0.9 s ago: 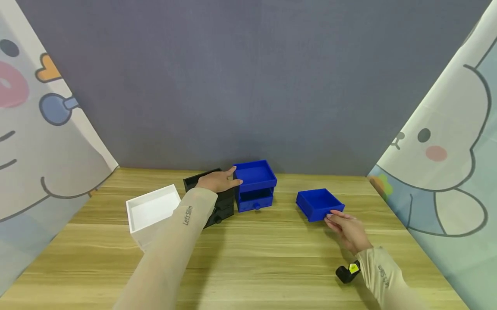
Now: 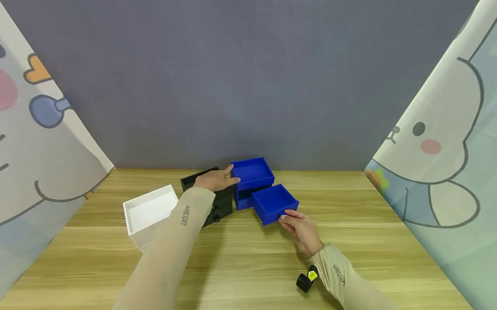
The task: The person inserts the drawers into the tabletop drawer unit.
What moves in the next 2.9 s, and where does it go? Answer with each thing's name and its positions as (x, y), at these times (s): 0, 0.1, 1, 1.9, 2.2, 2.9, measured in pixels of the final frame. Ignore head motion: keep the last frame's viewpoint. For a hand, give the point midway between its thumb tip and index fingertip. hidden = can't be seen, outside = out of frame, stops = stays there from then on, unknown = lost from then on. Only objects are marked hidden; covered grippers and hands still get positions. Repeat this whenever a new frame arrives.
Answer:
small blue plastic drawer: (275, 203) (272, 202) (261, 201) (259, 200) (260, 200) (257, 196)
right hand: (283, 218) (279, 218) (263, 214) (261, 212) (262, 213) (260, 205)

